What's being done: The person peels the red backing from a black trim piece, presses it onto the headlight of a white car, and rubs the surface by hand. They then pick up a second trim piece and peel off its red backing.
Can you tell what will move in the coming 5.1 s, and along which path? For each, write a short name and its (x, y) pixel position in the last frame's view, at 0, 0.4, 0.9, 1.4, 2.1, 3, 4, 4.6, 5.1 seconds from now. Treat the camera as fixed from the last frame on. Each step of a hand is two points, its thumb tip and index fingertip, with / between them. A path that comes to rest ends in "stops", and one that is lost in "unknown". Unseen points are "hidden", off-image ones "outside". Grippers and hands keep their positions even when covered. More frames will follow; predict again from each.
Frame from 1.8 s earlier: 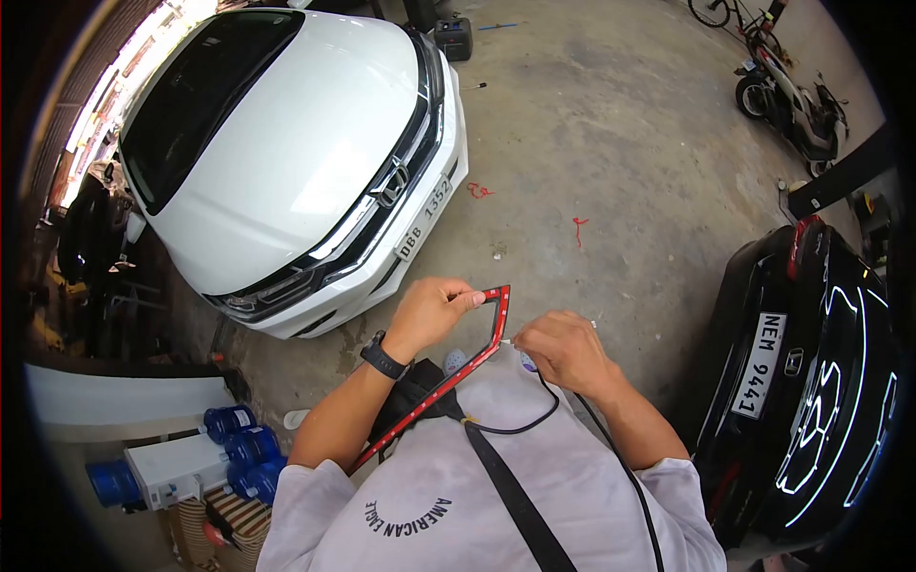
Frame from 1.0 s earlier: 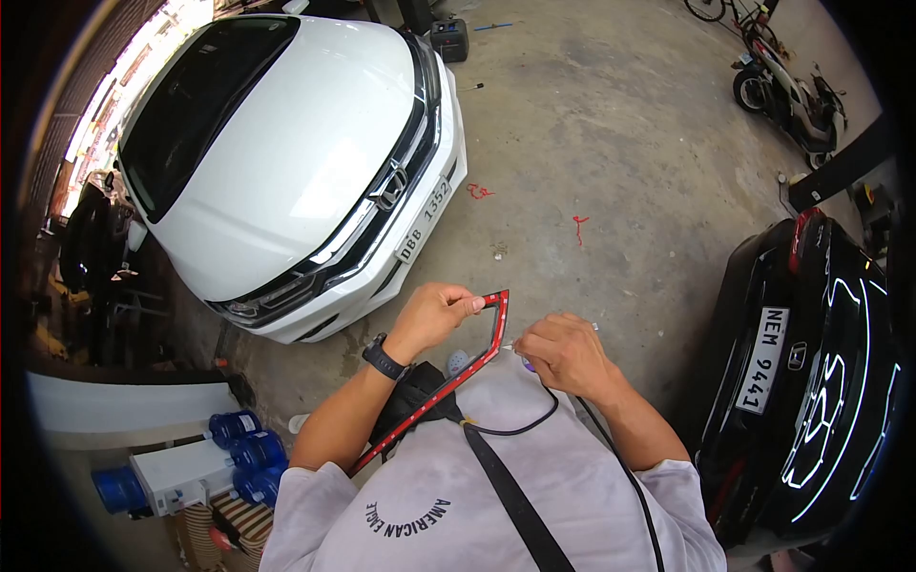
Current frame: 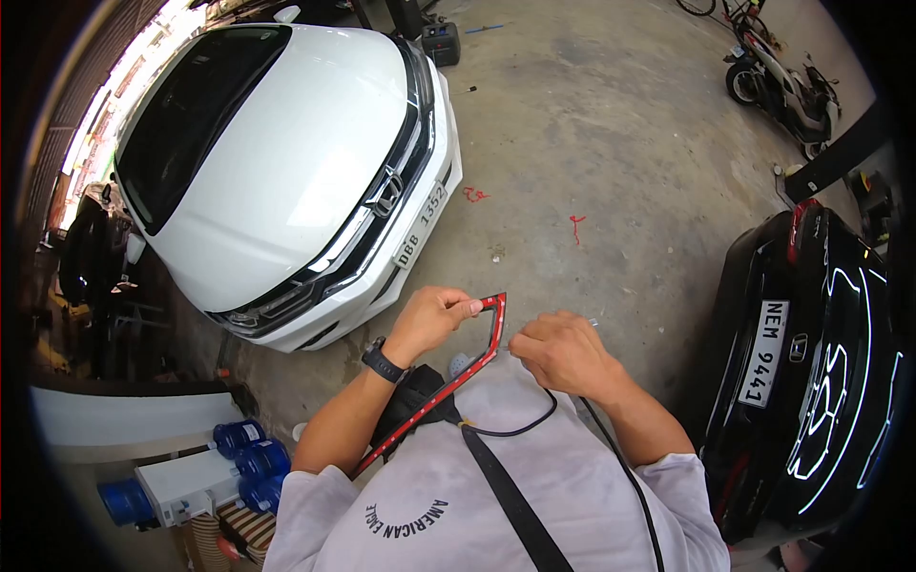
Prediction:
black headlight trim piece: (447, 390) (446, 391) (446, 391) (446, 390) (446, 390) (440, 367) (226, 257) (396, 313) (366, 273)
small white craft knife: (508, 349) (507, 348) (510, 345) (510, 344) (590, 324) (504, 326) (494, 285) (533, 295) (511, 299)
short red backing strip: hidden hidden hidden hidden hidden hidden hidden (450, 290) (451, 261)
long red backing strip: (437, 398) (436, 398) (436, 398) (436, 397) (436, 397) (434, 380) (128, 244) (300, 333) (282, 251)
left hand: (482, 302)/(469, 313) (481, 302)/(467, 313) (482, 301)/(470, 312) (482, 303)/(469, 313) (483, 304)/(469, 313) (433, 262)/(431, 271) unknown
right hand: (529, 351)/(528, 349) (527, 350)/(526, 351) (530, 348)/(530, 349) (530, 347)/(532, 348) (529, 352)/(502, 345) (510, 324)/(502, 324) (486, 275)/(482, 260) (510, 269)/(513, 261) (508, 252)/(500, 258)

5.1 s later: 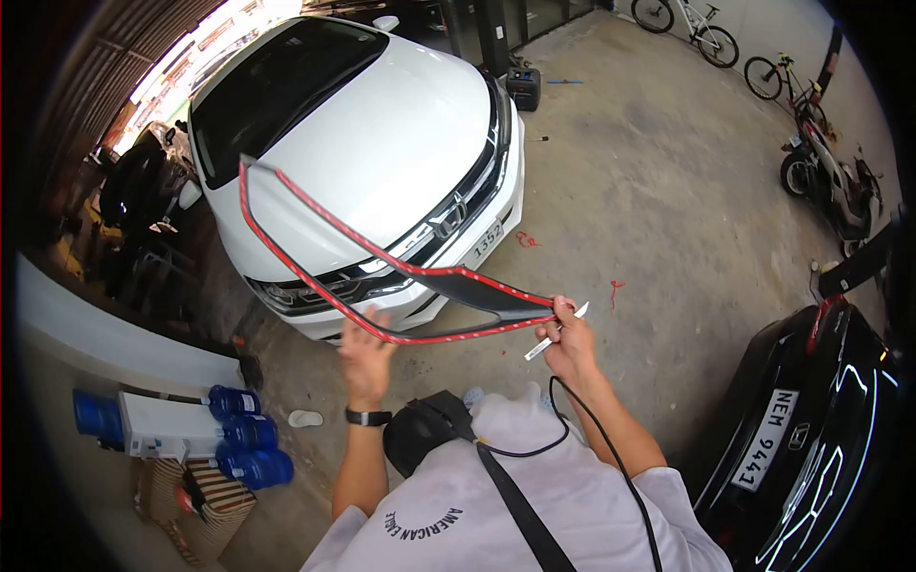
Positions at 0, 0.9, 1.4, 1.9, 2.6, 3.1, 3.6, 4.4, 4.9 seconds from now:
black headlight trim piece: (429, 280) (362, 227) (407, 240) (422, 254) (427, 255) (442, 264) (448, 269) stops
small white craft knife: (552, 335) (513, 309) (466, 379) (459, 390) (465, 394) (461, 403) (459, 412) stops
short red backing strip: (508, 289) (430, 294) (432, 320) (438, 333) (443, 337) (449, 349) (455, 353) stops
long red backing strip: (358, 239) (320, 121) (410, 139) (434, 166) (444, 169) (469, 183) (476, 194) stops
left hand: (334, 346)/(347, 304) (358, 289)/(387, 222) (355, 266)/(414, 227) (365, 265)/(431, 238) (373, 271)/(437, 247) (396, 279)/(452, 257) (397, 283)/(460, 267) stops
right hand: (560, 293)/(551, 296) (515, 312)/(512, 305) (494, 379)/(461, 371) (486, 393)/(457, 389) (476, 405)/(457, 400) (468, 409)/(455, 404) (481, 408)/(462, 411) stops

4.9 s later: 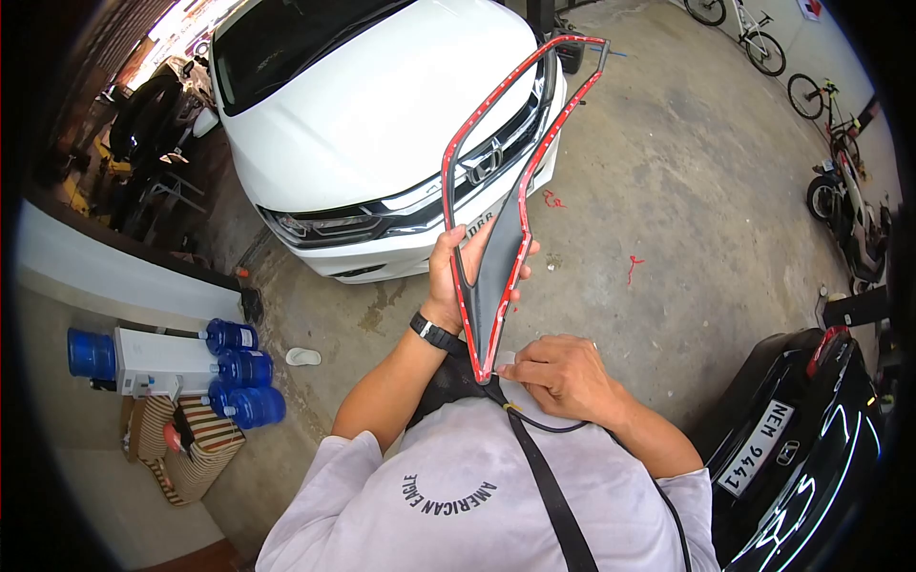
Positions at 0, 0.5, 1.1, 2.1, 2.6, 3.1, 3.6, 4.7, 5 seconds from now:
black headlight trim piece: (511, 212) (511, 209) (513, 209) (512, 209) (512, 210) (461, 184) (430, 165) stops
short red backing strip: (505, 305) (506, 302) (506, 302) (505, 303) (504, 304) (497, 274) (487, 262) stops
long red backing strip: (554, 133) (554, 130) (556, 130) (554, 129) (553, 130) (462, 68) (404, 53) (409, 45) (418, 51)
left hand: (454, 221)/(517, 210) (454, 218)/(516, 208) (455, 217)/(517, 206) (454, 220)/(517, 210) (453, 221)/(515, 208) (423, 223)/(472, 176) (388, 232)/(431, 162) (392, 230)/(432, 163) (395, 230)/(438, 164)

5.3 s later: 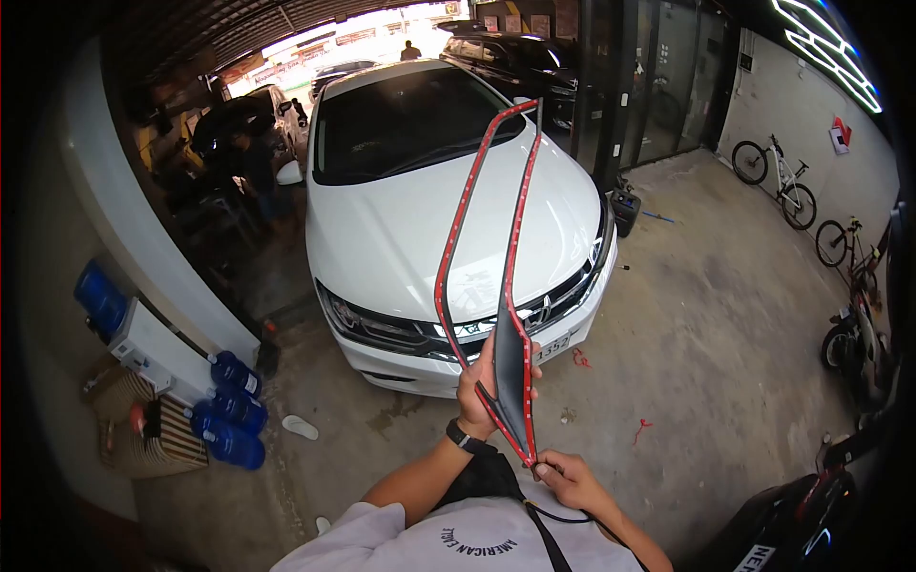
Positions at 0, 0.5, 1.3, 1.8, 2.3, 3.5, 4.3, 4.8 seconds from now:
black headlight trim piece: (508, 317) (497, 322) (514, 332) (540, 341) (537, 341) (539, 342) (542, 350) (544, 352)
small white craft knife: hidden (596, 409) (555, 439) (517, 470) (517, 473) (513, 469) (525, 468) (515, 472)
short red backing strip: (528, 400) (519, 400) (515, 412) (525, 417) (523, 418) (522, 418) (524, 422) (524, 425)
long red backing strip: (518, 217) (505, 231) (543, 253) (578, 267) (575, 267) (577, 276) (581, 293) (584, 296)
left hand: (474, 363)/(511, 322) (466, 361)/(499, 324) (459, 345)/(519, 330) (478, 341)/(544, 333) (478, 342)/(542, 333) (486, 341)/(544, 339) (499, 345)/(551, 352) (498, 349)/(550, 351)
right hand: (536, 464)/(536, 469) (593, 384)/(589, 338) (558, 440)/(553, 430) (543, 470)/(526, 467) (543, 476)/(524, 470) (537, 475)/(517, 468) (544, 470)/(530, 463) (536, 475)/(523, 470)

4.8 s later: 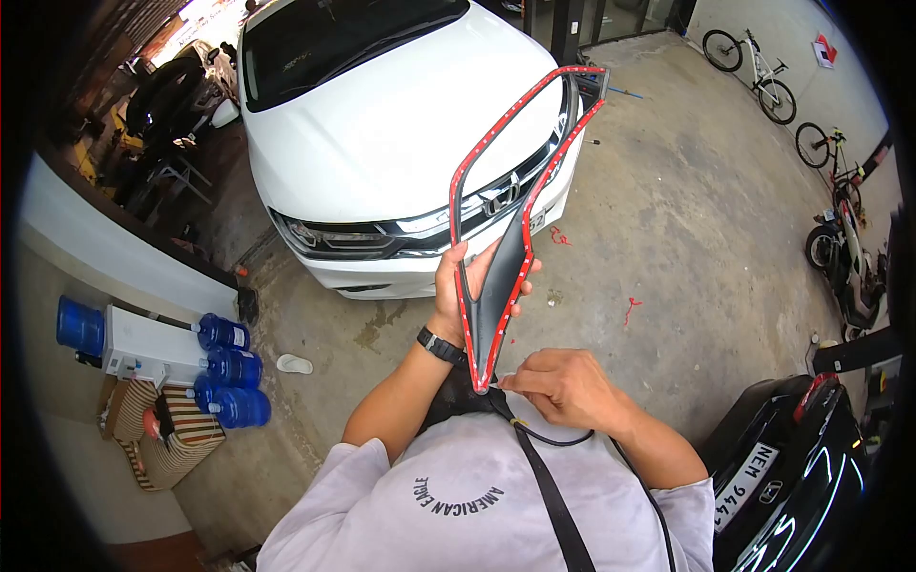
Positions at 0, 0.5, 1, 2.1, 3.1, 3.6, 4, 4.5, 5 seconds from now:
black headlight trim piece: (514, 233) (514, 235) (516, 231) (508, 235) (543, 273) (545, 270) (544, 272) (546, 280) (548, 280)
small white craft knife: (501, 385) (501, 383) (564, 302) (651, 289) (562, 303) (562, 301) (559, 304) (562, 315) (563, 314)
short red backing strip: (504, 323) (505, 328) (527, 310) (584, 319) stops
long red backing strip: (554, 162) (555, 161) (564, 144) (561, 152) (628, 202) (630, 202) (625, 208) (622, 227) (626, 230)
left hand: (457, 237)/(522, 231) (457, 238)/(521, 232) (462, 243)/(511, 225) (434, 247)/(504, 232) (463, 269)/(537, 272) (466, 268)/(537, 271) (474, 270)/(537, 273) (486, 278)/(541, 282) (487, 279)/(541, 285)
right hand: (526, 385)/(510, 381) (526, 388)/(498, 382) (565, 311)/(549, 288) (656, 293)/(653, 278) (592, 312)/(571, 302) (595, 310)/(572, 299) (587, 311)/(565, 302) (582, 317)/(572, 311) (582, 317)/(573, 310)

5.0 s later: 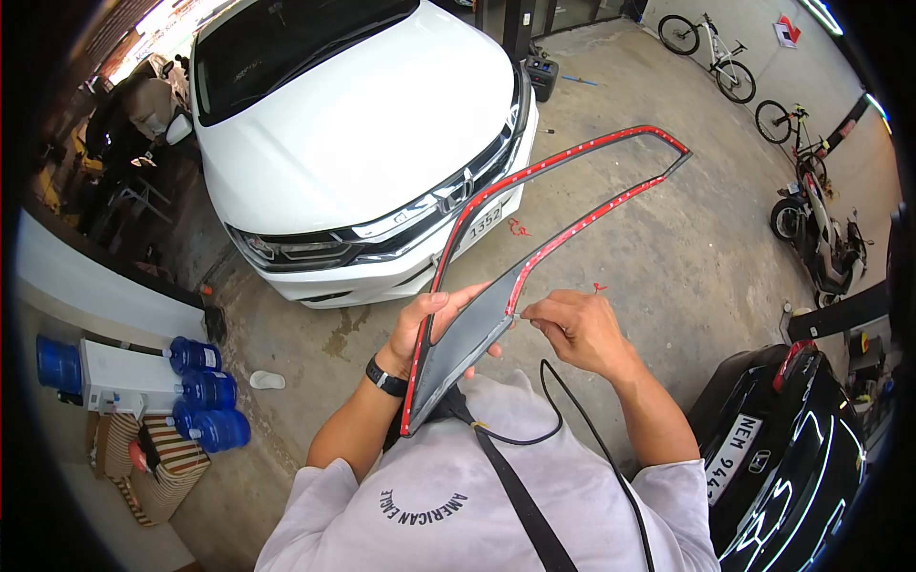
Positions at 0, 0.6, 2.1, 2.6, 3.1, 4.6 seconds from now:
black headlight trim piece: (502, 283) (502, 285) (504, 284) (509, 284) (487, 277) (303, 143)
small white craft knife: (521, 316) (521, 321) (521, 315) (572, 275) (797, 222) (533, 317)
long red backing strip: (581, 225) (583, 225) (583, 228) (596, 225) (722, 187) hidden
left hand: (436, 289)/(497, 287) (432, 293)/(497, 289) (437, 291)/(497, 287) (445, 295)/(502, 289) (405, 299)/(465, 286) (346, 278)/(317, 144)
right hand: (541, 317)/(531, 312) (542, 322)/(530, 316) (541, 320)/(520, 311) (564, 276)/(553, 257) (802, 212)/(803, 197) (554, 335)/(547, 316)

